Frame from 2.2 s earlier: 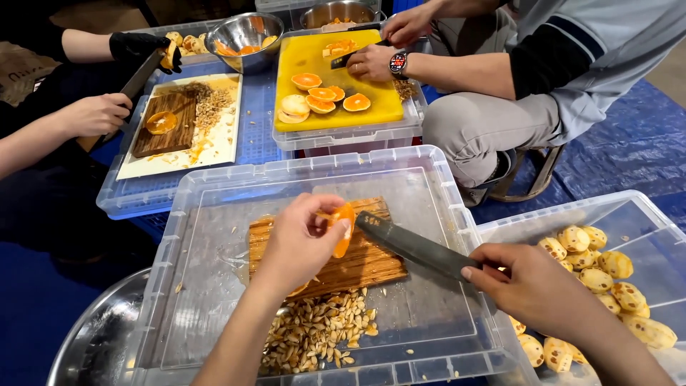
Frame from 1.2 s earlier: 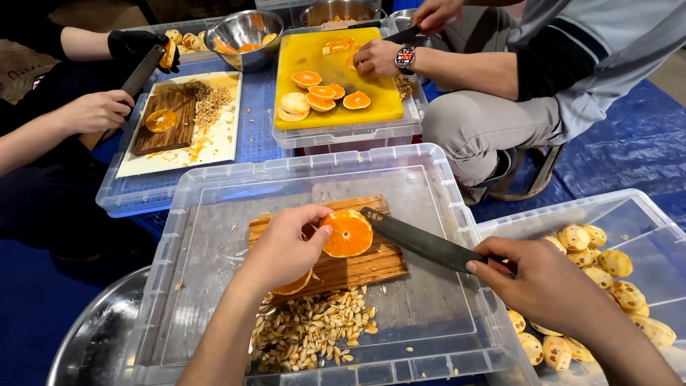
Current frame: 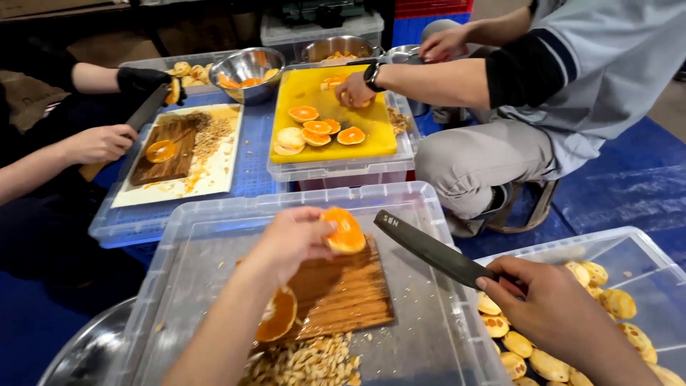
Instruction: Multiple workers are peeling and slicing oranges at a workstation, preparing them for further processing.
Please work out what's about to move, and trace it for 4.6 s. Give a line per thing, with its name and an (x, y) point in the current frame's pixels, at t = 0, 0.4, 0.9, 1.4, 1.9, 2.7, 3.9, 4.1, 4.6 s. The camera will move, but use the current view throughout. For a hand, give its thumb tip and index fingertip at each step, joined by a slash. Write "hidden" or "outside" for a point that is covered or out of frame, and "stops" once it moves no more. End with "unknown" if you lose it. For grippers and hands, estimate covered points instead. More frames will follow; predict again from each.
dark-bladed knife with pink handle: (452, 264) (477, 252) (457, 258) (411, 292) (389, 309) (415, 275) (410, 298) (406, 303) (403, 299)
orange half: (343, 231) (341, 119) (347, 119) stops
orange half: (275, 314) (275, 314) (275, 314) (274, 311) (260, 262) (305, 269) (315, 257) (313, 256) (312, 251)
left hand: (337, 225)/(341, 222) (336, 125)/(329, 124) (282, 254)/(271, 231) (274, 312)/(260, 315) (256, 269)/(257, 251) (296, 266)/(305, 252) (316, 266)/(317, 246) (313, 265)/(314, 243) (310, 260)/(312, 240)
right hand: (484, 283)/(498, 304) (510, 270)/(513, 285) (491, 277)/(499, 295) (446, 307)/(446, 313) (423, 330)/(417, 320) (448, 301)/(442, 287) (434, 317)/(422, 314) (426, 321)/(418, 333) (428, 320)/(416, 317)

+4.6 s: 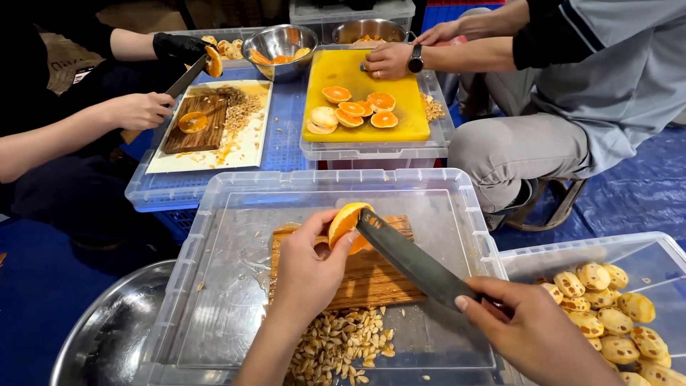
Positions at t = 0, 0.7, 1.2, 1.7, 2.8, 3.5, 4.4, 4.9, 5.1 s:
dark-bladed knife with pink handle: (436, 281) (449, 276) (445, 295) (447, 259) (436, 278) (431, 290) (450, 261) stops
orange half: (350, 227) (339, 234) (323, 233) (318, 233) (351, 235) (351, 220) (353, 235) stops
left hand: (353, 234)/(353, 215) (340, 234)/(331, 217) (323, 231)/(324, 208) (319, 232)/(320, 216) (347, 233)/(348, 219) (348, 231)/(352, 206) (348, 246)/(352, 208) (350, 244)/(349, 212) (353, 247)/(355, 209)
right hand: (462, 302)/(448, 298) (475, 298)/(464, 293) (488, 312)/(479, 299) (469, 281)/(466, 268) (458, 299)/(449, 291) (444, 307)/(441, 311) (479, 282)/(469, 262) (483, 288)/(470, 262) (476, 285)/(468, 262)

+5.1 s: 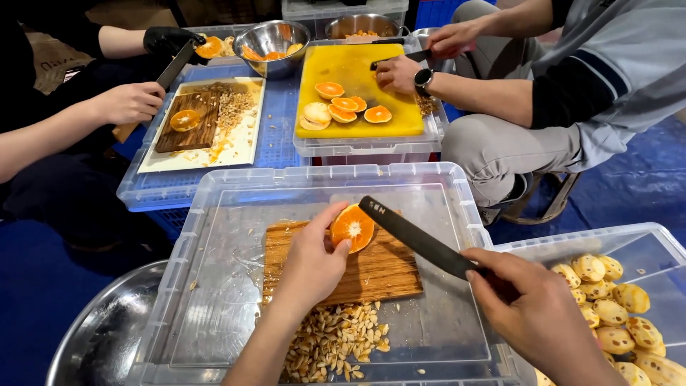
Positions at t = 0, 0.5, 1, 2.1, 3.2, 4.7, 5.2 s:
dark-bladed knife with pink handle: (444, 258) (444, 263) (443, 270) (441, 267) (428, 268) (432, 278) (437, 273)
left hand: (348, 242)/(349, 204) (351, 233)/(353, 214) (353, 234)/(363, 220) (338, 226)/(336, 211) (336, 226)/(343, 208) (352, 226)/(357, 220) (346, 224)/(351, 217)
right hand: (472, 278)/(464, 256) (473, 283)/(461, 258) (468, 285)/(457, 266) (471, 286)/(460, 263) (458, 293)/(443, 264) (457, 290)/(445, 278) (466, 288)/(454, 273)

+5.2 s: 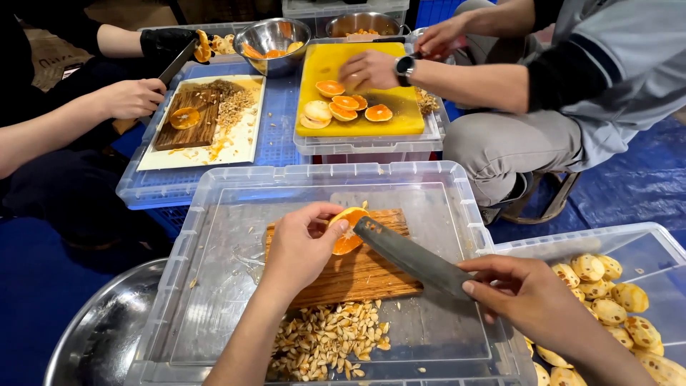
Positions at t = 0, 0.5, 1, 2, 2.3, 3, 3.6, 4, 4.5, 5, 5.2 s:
dark-bladed knife with pink handle: (437, 272) (443, 268) (437, 262) (428, 256) (437, 261) (454, 258) (443, 264) (443, 265) (450, 262) (446, 261) (444, 262)
orange half: (347, 231) (345, 233) (346, 231) (348, 232) (346, 233) (359, 234) (362, 233) (365, 239) (365, 230) (359, 219) (357, 223)
left hand: (346, 223)/(351, 215) (340, 230)/(345, 228) (334, 223)/(346, 217) (327, 216)/(340, 202) (326, 215)/(337, 203) (349, 234)/(359, 206) (355, 229)/(355, 209) (356, 232)/(362, 219) (353, 232)/(357, 206) (347, 217)/(352, 211) (348, 217)/(352, 211)
right hand: (466, 287)/(454, 272) (476, 283)/(459, 268) (467, 284)/(454, 257) (450, 282)/(440, 257) (465, 285)/(446, 262) (488, 279)/(475, 253) (477, 286)/(463, 257) (474, 286)/(461, 261) (480, 282)/(468, 261) (478, 283)/(467, 257) (476, 284)/(463, 256)

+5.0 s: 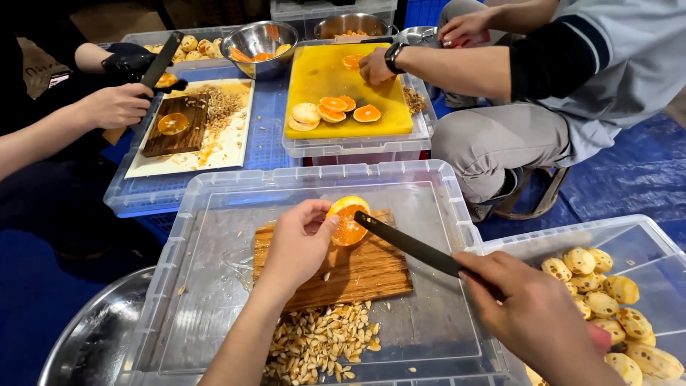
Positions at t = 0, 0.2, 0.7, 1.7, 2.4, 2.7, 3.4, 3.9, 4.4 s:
orange half: (348, 220) (346, 223) (350, 231) (354, 231) (350, 233) (338, 249) (340, 236) stops
left hand: (336, 218)/(341, 212) (337, 218)/(341, 212) (339, 221)/(344, 214) (347, 222)/(350, 217) (338, 225)/(342, 217) (333, 234)/(332, 234) (335, 228)/(336, 212) stops

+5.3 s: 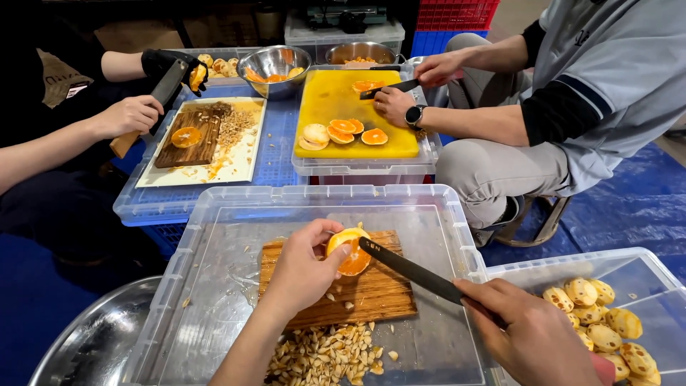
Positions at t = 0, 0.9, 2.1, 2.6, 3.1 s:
dark-bladed knife with pink handle: (437, 285) (409, 313) (430, 283) stops
orange half: (349, 251) (333, 223) (344, 239) (349, 240) (349, 236)
left hand: (347, 245)/(347, 236) (320, 223)/(325, 208) (338, 238)/(343, 222) (342, 240)/(347, 227) (344, 240)/(346, 228)
right hand: (470, 309)/(454, 282) (443, 342)/(419, 309) (460, 307)/(449, 279) stops

